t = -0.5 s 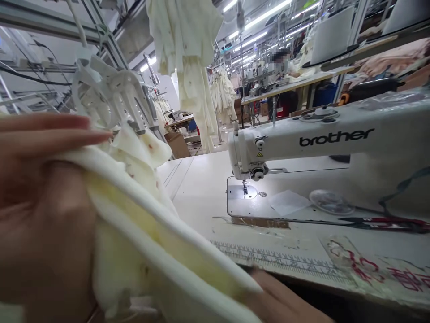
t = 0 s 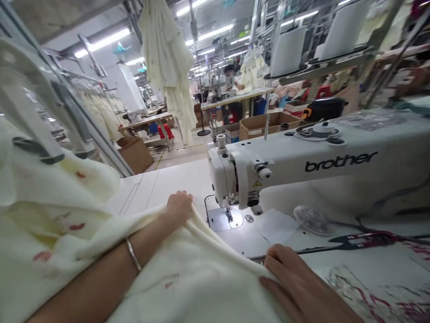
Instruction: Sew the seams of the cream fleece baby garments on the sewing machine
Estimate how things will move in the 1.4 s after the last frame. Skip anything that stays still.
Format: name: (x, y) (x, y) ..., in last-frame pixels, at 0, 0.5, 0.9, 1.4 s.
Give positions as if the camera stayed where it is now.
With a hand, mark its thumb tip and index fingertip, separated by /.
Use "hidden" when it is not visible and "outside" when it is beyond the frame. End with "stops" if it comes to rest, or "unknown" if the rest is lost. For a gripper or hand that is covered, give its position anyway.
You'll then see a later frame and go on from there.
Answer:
cream fleece baby garment: (161, 269) (186, 257) (187, 274) (188, 265)
left hand: (186, 204)/(189, 206) (223, 276)/(220, 276) (222, 254)/(216, 258) (265, 282)/(257, 267)
right hand: (266, 270)/(264, 278) (297, 322)/(279, 308) (292, 289)/(285, 290) (289, 273)/(287, 276)

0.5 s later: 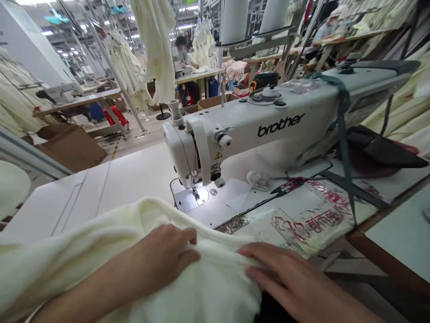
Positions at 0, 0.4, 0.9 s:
cream fleece baby garment: (151, 256) (154, 274) (154, 265)
left hand: (194, 259)/(191, 259) (191, 237)/(186, 242) (231, 246)/(223, 236)
right hand: (256, 269)/(242, 263) (250, 243)/(246, 246) (248, 232)/(247, 234)

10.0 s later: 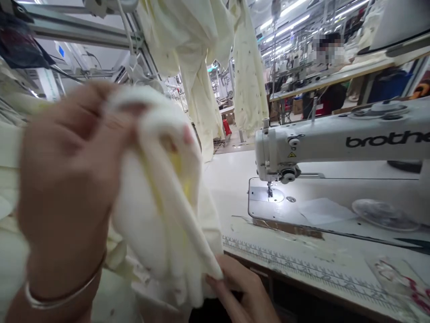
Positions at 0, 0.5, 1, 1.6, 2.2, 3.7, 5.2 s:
cream fleece baby garment: (168, 202) (202, 206) (217, 190) (220, 203) (221, 199) (222, 197) (214, 190)
right hand: (219, 282)/(213, 285) (301, 233)/(295, 231) unknown

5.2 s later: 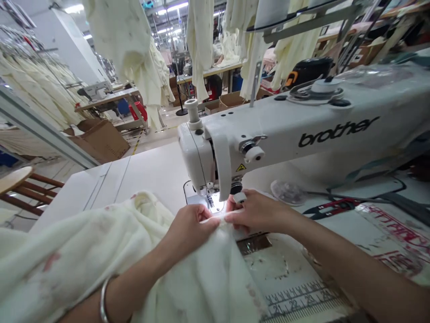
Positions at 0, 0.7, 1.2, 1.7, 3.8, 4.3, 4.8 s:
cream fleece baby garment: (131, 260) (134, 259) hidden hidden hidden hidden outside
left hand: (217, 222)/(210, 231) (207, 205)/(204, 209) unknown

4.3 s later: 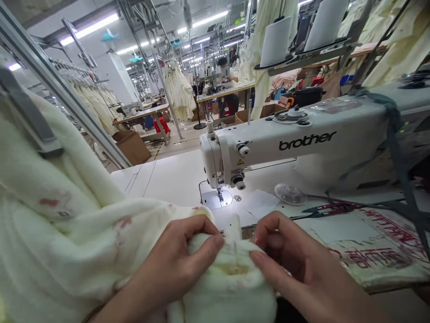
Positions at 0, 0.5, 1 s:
cream fleece baby garment: (131, 247) (115, 241) (150, 241)
left hand: (223, 238)/(218, 251) (208, 219)/(208, 224) (272, 250)/(258, 243)
right hand: (248, 249)/(258, 256) (286, 194)/(269, 195) (276, 229)/(277, 243)

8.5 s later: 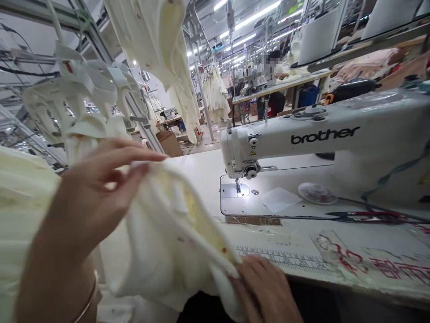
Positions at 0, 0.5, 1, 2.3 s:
cream fleece baby garment: hidden (178, 215) (183, 202) (203, 201)

